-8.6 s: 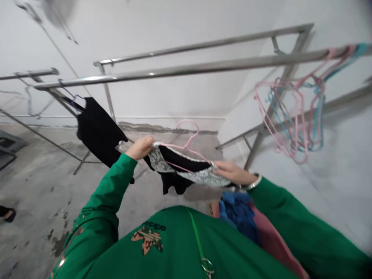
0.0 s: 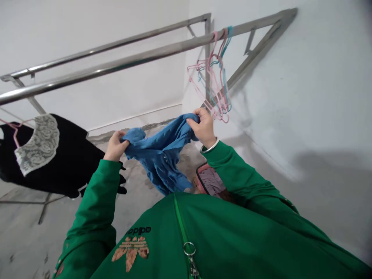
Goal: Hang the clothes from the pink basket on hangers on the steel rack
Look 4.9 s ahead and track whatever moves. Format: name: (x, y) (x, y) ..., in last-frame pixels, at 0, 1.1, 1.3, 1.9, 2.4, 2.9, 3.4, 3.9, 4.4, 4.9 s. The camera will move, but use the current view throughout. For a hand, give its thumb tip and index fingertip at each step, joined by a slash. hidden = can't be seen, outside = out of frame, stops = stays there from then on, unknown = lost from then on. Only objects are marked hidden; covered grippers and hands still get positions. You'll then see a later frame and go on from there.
blue dress: (163, 151) (132, 180) (133, 187) (142, 159) (142, 146) (158, 156) (149, 157) (138, 157) (134, 158) (144, 159)
pink hanger: (208, 89) (208, 90) (208, 93) (185, 141) (181, 152) (163, 142) (151, 120) (132, 127) (129, 139) (141, 139)
left hand: (127, 141)/(124, 136) (122, 145)/(125, 152) (122, 145)/(123, 153) (123, 119)/(123, 126) (130, 114)/(128, 119) (149, 133)/(151, 134) (130, 123)/(131, 125) (112, 132)/(108, 137) (104, 142)/(106, 139) (122, 142)/(124, 139)
right hand: (188, 120)/(192, 119) (217, 96)/(216, 96) (218, 88)/(217, 84) (189, 138)/(191, 131) (192, 151)/(185, 148) (164, 136)/(159, 135) (165, 147)/(169, 144) (171, 136)/(168, 135) (171, 136)/(169, 137) (144, 126)/(139, 119)

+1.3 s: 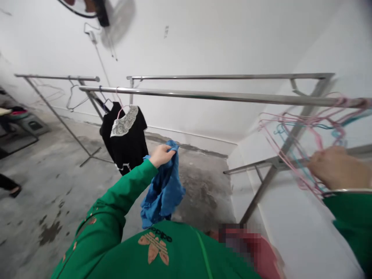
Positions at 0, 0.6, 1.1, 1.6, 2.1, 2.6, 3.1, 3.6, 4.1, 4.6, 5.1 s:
blue dress: (163, 190) (182, 171) (188, 160) (199, 179) (190, 175) (180, 167) (177, 167) (187, 174) (193, 186) (197, 185) (195, 172)
pink hanger: (296, 151) (239, 185) (229, 193) (211, 170) (211, 144) (193, 141) (179, 148) (192, 155) (196, 160) (206, 163) (197, 144)
left hand: (175, 150)/(171, 157) (187, 131)/(183, 136) (195, 130)/(190, 132) (203, 154)/(203, 156) (194, 137)/(193, 140) (179, 137)/(175, 140) (165, 140)/(166, 139) (177, 148)/(178, 147) (168, 154)/(173, 143) (185, 155)/(186, 148) (182, 138)/(179, 142)
right hand: (320, 153)/(318, 148) (247, 185)/(252, 180) (243, 201)/(234, 192) (217, 166)/(210, 162) (209, 176)/(214, 175) (217, 168)/(214, 165) (221, 169)/(218, 169) (207, 147)/(204, 139) (199, 149)/(201, 154) (208, 149)/(210, 156) (232, 153)/(231, 146)

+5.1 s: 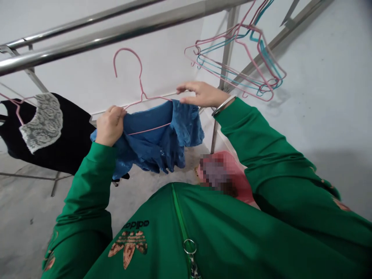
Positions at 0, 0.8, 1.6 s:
blue dress: (156, 139) (152, 150) (96, 145)
pink hanger: (145, 111) (127, 119) (59, 112)
left hand: (124, 112)/(124, 118) (103, 115)/(100, 107) (131, 169)/(135, 166)
right hand: (177, 102)/(174, 96) (163, 119)/(161, 121) (85, 130)/(88, 135)

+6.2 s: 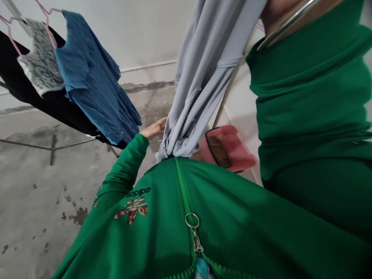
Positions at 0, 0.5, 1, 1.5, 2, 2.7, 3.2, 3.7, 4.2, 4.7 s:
light grey garment: (203, 78) (200, 78) (168, 113) (188, 121) (178, 136) (170, 125) (178, 104) (160, 92) (165, 94) (165, 106)
pink hanger: hidden hidden (281, 3) (281, 3) (281, 3) outside outside (219, 84) (200, 103) (200, 98)
left hand: (160, 120)/(170, 122) (145, 130)/(143, 126) unknown

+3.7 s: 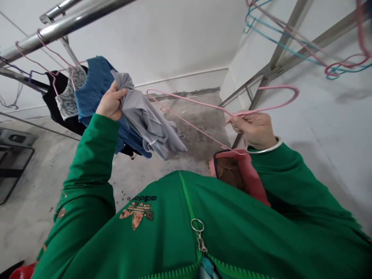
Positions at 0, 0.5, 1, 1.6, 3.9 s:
light grey garment: (148, 120) (152, 122) (157, 129) (154, 130) (152, 142)
pink hanger: (203, 118) (186, 133) (186, 128) (185, 138) (143, 128)
left hand: (130, 90)/(128, 77) (152, 96)/(152, 86) (142, 100)/(144, 94) (143, 101)/(148, 91) (119, 135)/(119, 130)
right hand: (231, 118)/(226, 123) (190, 128)/(192, 135) (196, 116)/(199, 123) (191, 131)/(195, 139) (204, 113)/(205, 118)

